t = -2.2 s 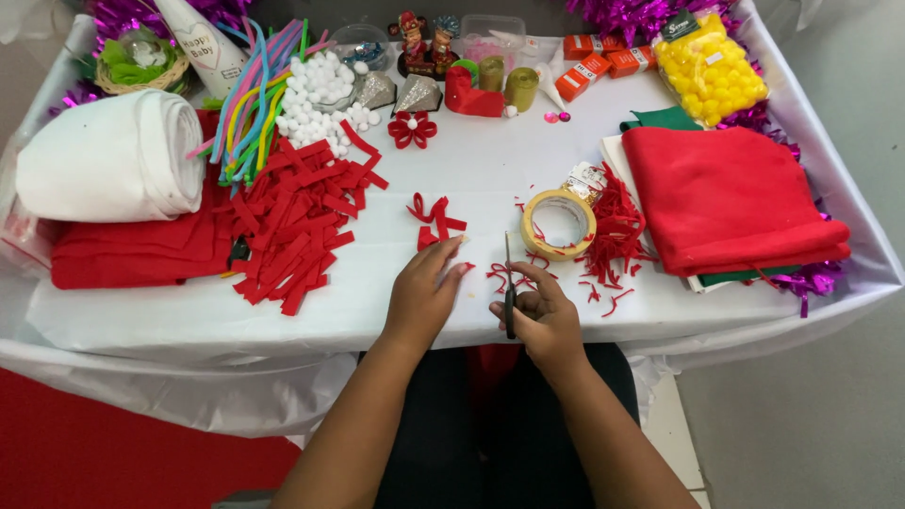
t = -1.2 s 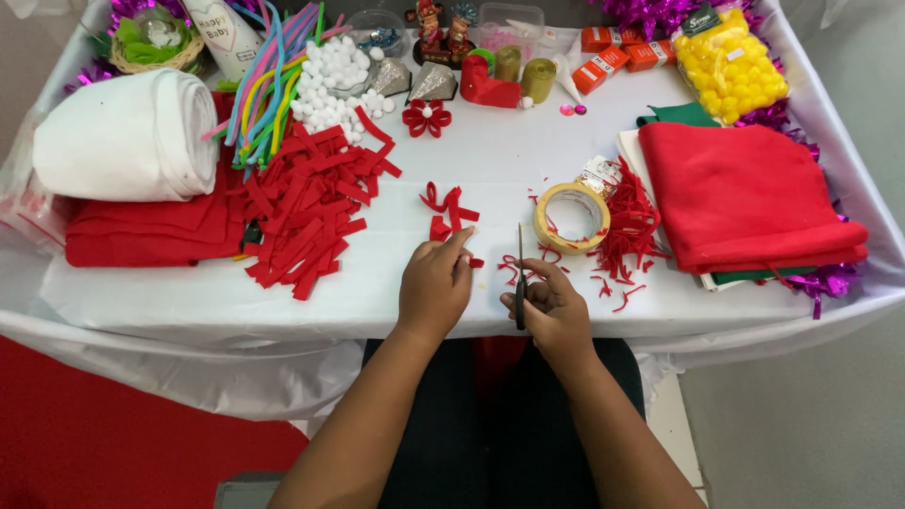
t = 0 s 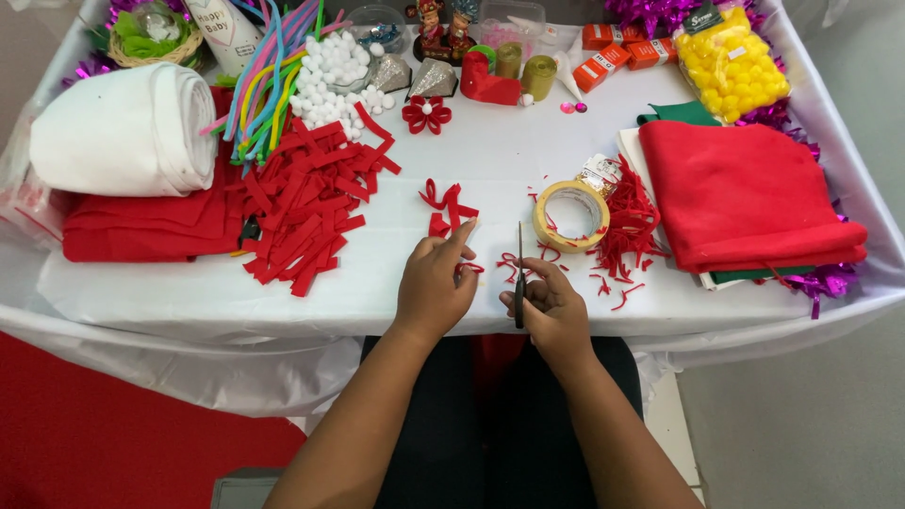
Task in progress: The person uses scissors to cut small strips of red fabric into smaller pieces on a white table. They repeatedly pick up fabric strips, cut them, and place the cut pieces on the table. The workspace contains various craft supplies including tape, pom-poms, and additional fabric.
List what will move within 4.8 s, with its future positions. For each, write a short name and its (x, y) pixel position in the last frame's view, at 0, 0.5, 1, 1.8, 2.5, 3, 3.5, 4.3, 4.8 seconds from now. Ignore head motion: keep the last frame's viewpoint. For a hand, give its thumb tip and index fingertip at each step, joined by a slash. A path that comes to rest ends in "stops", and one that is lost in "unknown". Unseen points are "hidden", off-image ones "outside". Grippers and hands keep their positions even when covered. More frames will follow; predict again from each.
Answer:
black-handled scissors: (519, 280) (520, 281) (519, 282) (538, 249) (532, 246) (520, 250) (517, 253) (503, 264) (496, 271)
small red felt strip: (437, 223) (437, 223) (440, 218) (493, 250) (490, 246) (488, 249) (488, 250) (495, 268) (498, 271)
left hand: (465, 267)/(473, 224) (407, 244)/(392, 215) (439, 223)/(424, 174) (489, 247)/(467, 199) (487, 246)/(461, 198) (490, 255)/(459, 196) (492, 256)/(460, 199) (499, 267)/(470, 200) (501, 269)/(473, 201)
right hand: (502, 296)/(517, 261) (504, 295)/(519, 260) (501, 297)/(516, 264) (501, 257)/(527, 239) (493, 259)/(516, 238) (488, 268)/(508, 243) (485, 272)/(502, 241) (501, 290)/(509, 263) (506, 232)/(513, 222)

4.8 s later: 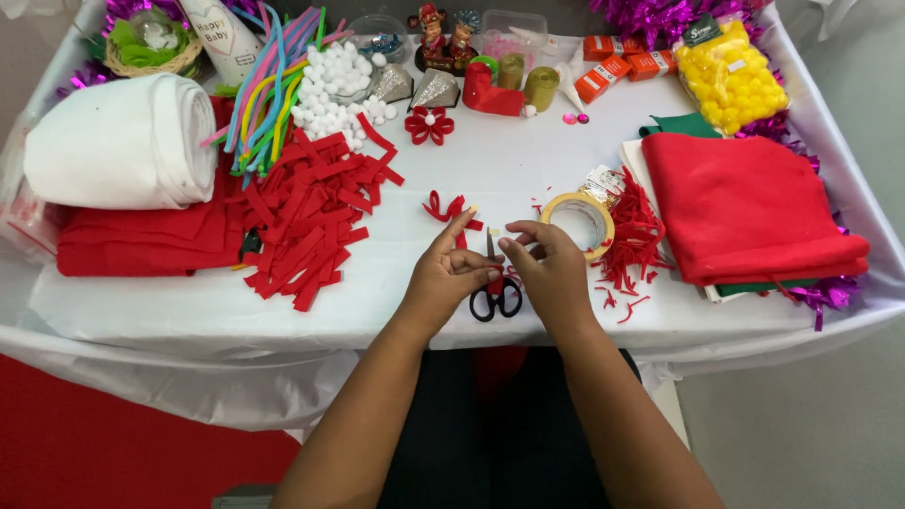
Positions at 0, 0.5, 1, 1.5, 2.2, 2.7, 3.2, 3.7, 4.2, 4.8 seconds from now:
black-handled scissors: (495, 280) (495, 280) (523, 264) (522, 235) stops
small red felt strip: (495, 279) (493, 274) (478, 265) (482, 254) (491, 249) (486, 250) (493, 252) (481, 245) (481, 250) (476, 251)
left hand: (498, 277)/(469, 209) (495, 274)/(466, 209) (482, 258)/(451, 203) (489, 262)/(456, 208) (484, 255)/(458, 209) (484, 260)/(466, 215) (490, 266)/(475, 218) (476, 249)/(452, 203) (472, 255)/(445, 203) (477, 259)/(447, 205)
right hand: (503, 240)/(510, 230) (508, 256)/(513, 238) (547, 276)/(557, 235) (500, 259)/(518, 225) (501, 253)/(529, 220) (503, 246)/(524, 220) (507, 246)/(526, 221) (506, 252)/(525, 223) (496, 251)/(498, 247) (496, 250)/(494, 251)

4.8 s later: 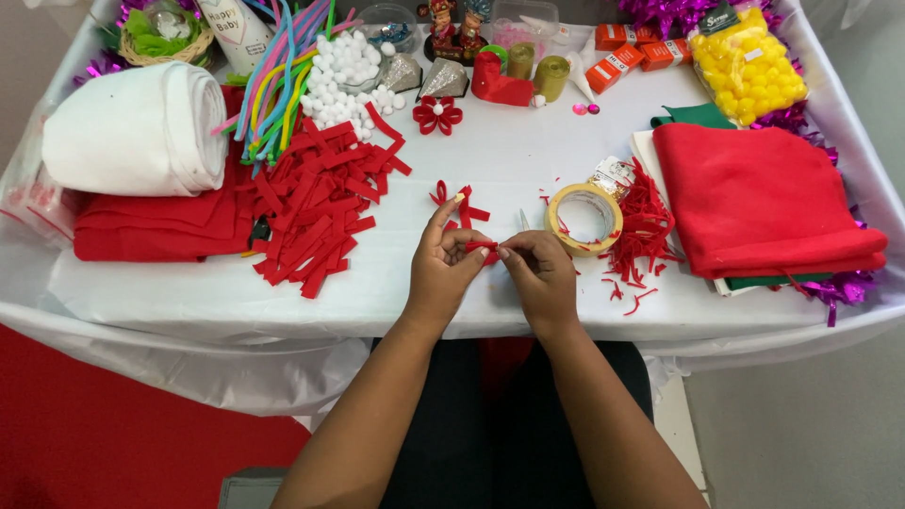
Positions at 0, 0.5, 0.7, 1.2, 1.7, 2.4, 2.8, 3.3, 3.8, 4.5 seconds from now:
left hand: (485, 254)/(456, 198) (491, 257)/(462, 196) (491, 259)/(463, 196) (496, 261)/(463, 196) (497, 259)/(467, 202) (498, 259)/(471, 205) (491, 250)/(469, 203) (488, 246)/(467, 201) (471, 236)/(449, 197) (465, 237)/(460, 205)
right hand: (504, 244)/(502, 246) (506, 244)/(504, 245) (505, 244)/(503, 245) (506, 246)/(504, 241) (506, 248)/(505, 248) (507, 249)/(505, 246) (509, 252)/(507, 251) (508, 249)/(507, 246) (499, 257)/(517, 240) (519, 250)/(520, 241)

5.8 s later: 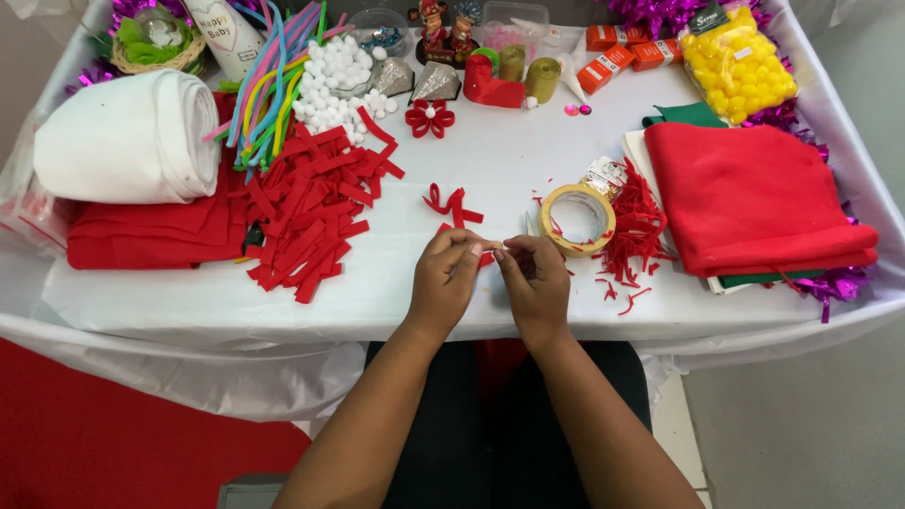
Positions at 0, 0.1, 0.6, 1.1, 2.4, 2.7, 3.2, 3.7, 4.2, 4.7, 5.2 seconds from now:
small red felt strip: hidden hidden hidden (465, 253) (481, 259) (495, 251) (493, 251) (485, 255) (473, 254) stops
left hand: (475, 243)/(496, 240) (475, 244)/(496, 241) (478, 247)/(497, 242) (415, 238)/(413, 216) (488, 266)/(465, 212) (484, 256)/(465, 214) (481, 257)/(463, 214) (487, 260)/(466, 211) (477, 258)/(442, 205) (482, 261)/(454, 209) (482, 264)/(457, 211)
right hand: (501, 247)/(506, 244) (502, 249)/(507, 245) (502, 250)/(504, 253) (502, 251)/(506, 256) (498, 257)/(523, 225) (506, 254)/(530, 226) (499, 256)/(526, 224) (496, 259)/(520, 226) (490, 267)/(494, 266) (496, 262)/(499, 264) (497, 260)/(502, 263)

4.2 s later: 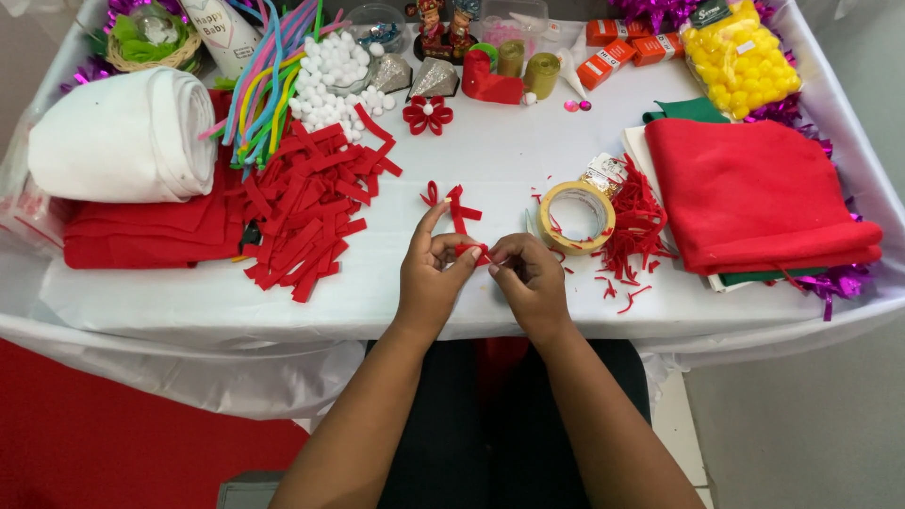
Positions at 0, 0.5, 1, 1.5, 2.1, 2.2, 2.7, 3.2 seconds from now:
left hand: (477, 254)/(441, 201) (482, 258)/(453, 205) (481, 260)/(456, 208) (483, 261)/(459, 209) (481, 262)/(458, 209) (477, 258)/(453, 208) (477, 258)/(460, 210) (477, 256)/(462, 210)
right hand: (490, 264)/(493, 263) (495, 259)/(499, 260) (496, 257)/(501, 260) (500, 253)/(502, 256) (503, 248)/(504, 235) (500, 249)/(505, 237) (490, 248)/(491, 243) (488, 250)/(493, 240)

